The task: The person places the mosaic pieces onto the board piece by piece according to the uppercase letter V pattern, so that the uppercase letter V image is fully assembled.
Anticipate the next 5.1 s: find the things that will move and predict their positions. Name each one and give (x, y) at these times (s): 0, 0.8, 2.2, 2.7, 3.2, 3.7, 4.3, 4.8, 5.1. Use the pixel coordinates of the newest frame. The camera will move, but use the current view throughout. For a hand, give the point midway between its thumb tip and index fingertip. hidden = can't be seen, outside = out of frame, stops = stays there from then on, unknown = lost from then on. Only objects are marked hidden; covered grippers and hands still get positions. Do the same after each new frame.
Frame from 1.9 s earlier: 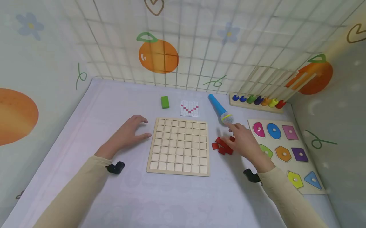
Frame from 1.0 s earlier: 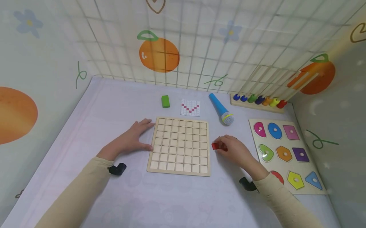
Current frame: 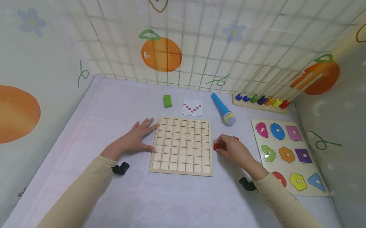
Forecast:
red square mosaic tile: (217, 146) (215, 145) (190, 150) (184, 156) (182, 159) stops
right hand: (216, 148) (213, 145) (189, 150) (183, 157) (181, 159) (180, 160) (180, 160) (179, 160) (182, 158)

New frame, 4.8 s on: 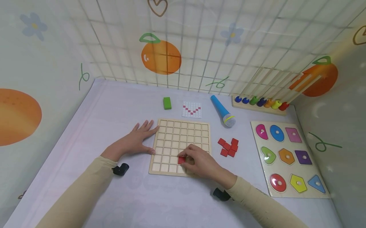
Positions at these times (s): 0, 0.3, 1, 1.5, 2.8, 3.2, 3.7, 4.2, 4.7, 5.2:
red square mosaic tile: (224, 153) (224, 153) hidden hidden (222, 153) (221, 153) (220, 152) (219, 151) (214, 151) (205, 150)
right hand: (179, 161) (181, 159) (199, 153) (216, 150) (219, 154) (219, 155) (219, 153) (217, 151) (213, 150) (204, 150)

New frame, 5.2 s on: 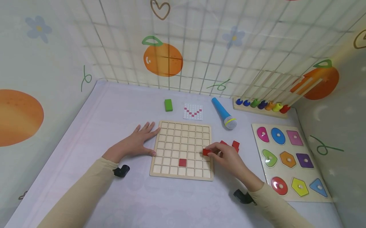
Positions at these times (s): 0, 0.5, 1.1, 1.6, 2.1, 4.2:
red square mosaic tile: (206, 152) (193, 154) (179, 154) (175, 154) stops
right hand: (205, 152) (192, 154) (178, 155) (175, 154) (174, 154) (204, 147)

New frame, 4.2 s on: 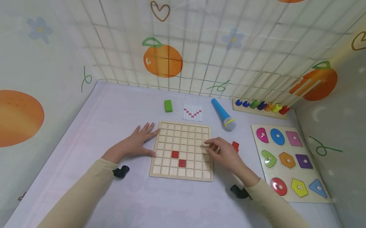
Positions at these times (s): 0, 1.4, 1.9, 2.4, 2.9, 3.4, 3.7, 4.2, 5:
red square mosaic tile: hidden (221, 144) (221, 145) (220, 145) (217, 143) (208, 144) (201, 144) (191, 145) (174, 146)
right hand: (204, 147) (220, 144) (219, 145) (218, 145) (216, 142) (208, 143) (201, 144) (190, 145) (173, 145)

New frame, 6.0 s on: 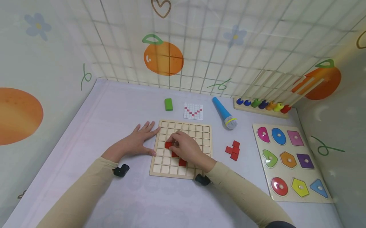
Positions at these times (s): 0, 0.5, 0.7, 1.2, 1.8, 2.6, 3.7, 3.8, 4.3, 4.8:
right hand: (168, 145) (167, 145) (168, 145) (167, 144) (175, 144) (197, 146) (225, 148) (226, 148) (225, 148) (222, 147)

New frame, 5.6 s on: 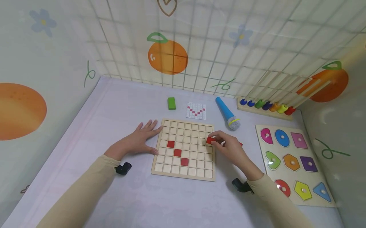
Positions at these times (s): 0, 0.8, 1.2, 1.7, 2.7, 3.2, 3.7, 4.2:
red square mosaic tile: (210, 140) (192, 138) (183, 136) (173, 135) (164, 135) stops
right hand: (209, 140) (192, 137) (183, 136) (172, 135) (164, 135) (164, 136) (163, 136) (167, 135)

